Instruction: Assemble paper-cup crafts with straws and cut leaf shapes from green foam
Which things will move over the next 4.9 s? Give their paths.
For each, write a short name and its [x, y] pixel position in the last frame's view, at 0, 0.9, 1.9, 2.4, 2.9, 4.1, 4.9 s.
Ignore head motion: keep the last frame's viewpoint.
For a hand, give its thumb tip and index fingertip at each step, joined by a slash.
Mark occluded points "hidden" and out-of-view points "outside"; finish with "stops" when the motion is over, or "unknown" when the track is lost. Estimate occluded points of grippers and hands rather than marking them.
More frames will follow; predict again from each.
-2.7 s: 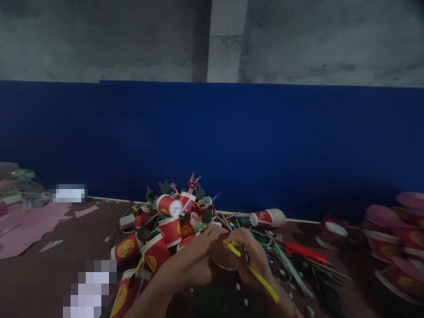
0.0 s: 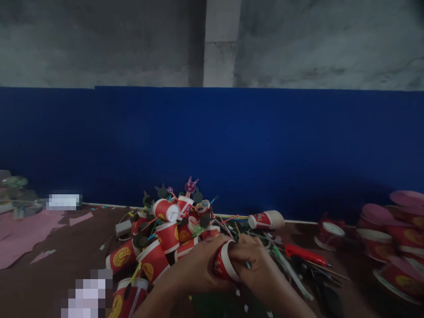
red paper cup: [225, 261] [224, 266] [224, 264] [223, 265] [224, 264] [225, 264] [222, 240]
left hand: [237, 294]/[237, 250] [234, 300]/[235, 259] [234, 292]/[232, 257] [236, 296]/[230, 261] [237, 296]/[234, 259] [238, 301]/[236, 263] [231, 261]/[225, 222]
right hand: [230, 258]/[227, 273] [227, 254]/[222, 264] [228, 263]/[225, 274] [228, 269]/[222, 273] [226, 262]/[219, 266] [225, 262]/[222, 266] [230, 247]/[232, 249]

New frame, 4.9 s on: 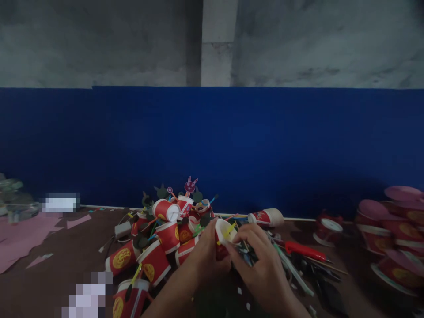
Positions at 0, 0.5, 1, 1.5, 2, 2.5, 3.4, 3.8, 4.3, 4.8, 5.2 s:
red paper cup: [223, 238] [219, 230] [222, 232] [232, 251] stops
yellow bendy straws: [229, 231] [219, 223] [222, 244] [245, 262] [250, 273] [252, 278] stops
left hand: [233, 259]/[226, 221] [224, 244]/[213, 213] [229, 249]/[219, 214] [242, 278]/[235, 233] [238, 267]/[234, 232] [240, 274]/[238, 236] [238, 267]/[237, 234] [239, 271]/[239, 238] [239, 267]/[239, 237] [237, 267]/[239, 238] [233, 266]/[236, 237]
right hand: [231, 245]/[234, 247] [231, 248]/[233, 262] [251, 233]/[250, 255] [241, 229]/[237, 234] [242, 240]/[247, 255] [241, 246]/[238, 254] [239, 237]/[237, 248] [240, 237]/[239, 250] [242, 237]/[239, 247] stops

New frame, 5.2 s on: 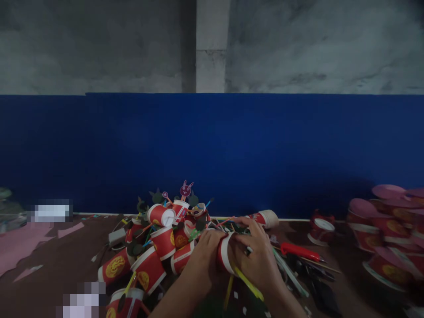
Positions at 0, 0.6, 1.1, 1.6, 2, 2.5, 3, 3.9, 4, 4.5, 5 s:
red paper cup: [226, 254] [228, 252] [227, 253] [223, 252] [217, 239] [215, 232] [208, 234] [227, 245] [225, 241] [220, 237] [220, 236]
yellow bendy straws: [246, 281] [247, 278] [245, 276] [211, 243] [207, 228] [203, 217] [204, 220] [231, 238] [228, 233] [222, 228] [222, 227]
left hand: [228, 269]/[230, 240] [229, 267]/[231, 236] [236, 274]/[230, 236] [230, 272]/[229, 233] [229, 249]/[224, 227] [222, 239]/[209, 218] [220, 234]/[207, 222] [237, 262]/[227, 232] [234, 256]/[224, 227] [227, 252]/[218, 225] [230, 251]/[220, 225]
right hand: [237, 241]/[231, 248] [238, 235]/[232, 239] [235, 234]/[234, 243] [237, 230]/[231, 234] [235, 230]/[230, 229] [234, 229]/[231, 231] [233, 237]/[229, 240] [238, 233]/[240, 233] [240, 231]/[240, 225] [237, 254]/[244, 266] [240, 228]/[236, 229]

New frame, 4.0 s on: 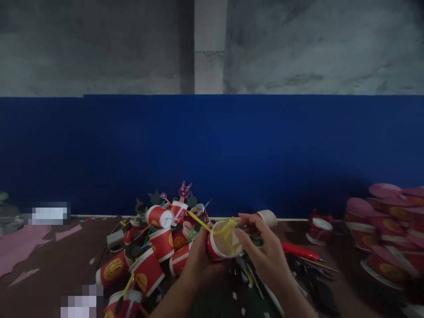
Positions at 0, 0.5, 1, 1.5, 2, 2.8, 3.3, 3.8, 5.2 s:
red paper cup: [223, 242] [218, 237] [218, 237] [227, 253] [220, 247] [213, 240] [211, 242] [220, 250] [231, 279]
yellow bendy straws: [226, 233] [220, 229] [220, 227] [233, 239] [222, 236] [213, 229] [209, 224] [221, 236] [224, 245]
left hand: [232, 257]/[222, 227] [225, 253]/[216, 225] [228, 251]/[218, 225] [230, 260]/[225, 227] [230, 259]/[215, 221] [222, 244]/[202, 213] [213, 234]/[197, 214] [227, 256]/[219, 225] [219, 251]/[228, 246]
right hand: [238, 231]/[238, 225] [235, 255]/[241, 266] [238, 228]/[234, 230] [232, 236]/[232, 248] [236, 229]/[225, 231] [241, 224]/[236, 215] [238, 227]/[233, 225] [235, 233]/[226, 235] [230, 239]/[226, 243]

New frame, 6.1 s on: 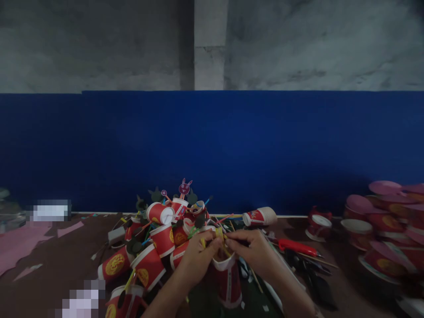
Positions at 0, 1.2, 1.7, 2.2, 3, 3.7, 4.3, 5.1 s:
red paper cup: [227, 277] hidden [186, 218] [175, 237] stops
yellow bendy straws: [220, 238] hidden [170, 214] [179, 219] stops
green foam sheet: [242, 307] [242, 307] [242, 307] [242, 307] outside outside outside outside
left hand: [222, 237]/[226, 248] [181, 216]/[178, 209] [178, 245]/[176, 243] [214, 311]/outside outside/[225, 300] outside/[228, 287] outside/[234, 298] outside/[227, 291]

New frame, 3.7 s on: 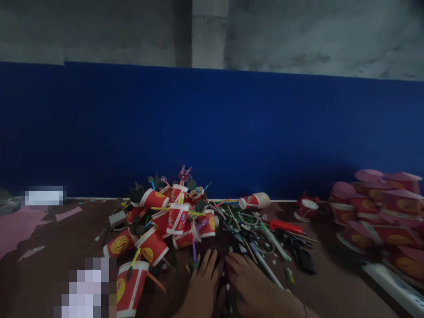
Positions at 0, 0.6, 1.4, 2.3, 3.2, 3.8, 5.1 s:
green foam sheet: [227, 295] [244, 286] stops
small round black container: hidden hidden hidden hidden [226, 270] [214, 289] [216, 284]
left hand: [219, 286]/[224, 259] [236, 317]/[230, 268] [220, 285]/[224, 262] [230, 315]/[233, 274] [228, 285]/[225, 255] [210, 300]/[216, 274] [194, 277]/[194, 285]
right hand: [239, 295]/[226, 274] [247, 249]/[234, 234] [255, 242]/[252, 247] unknown

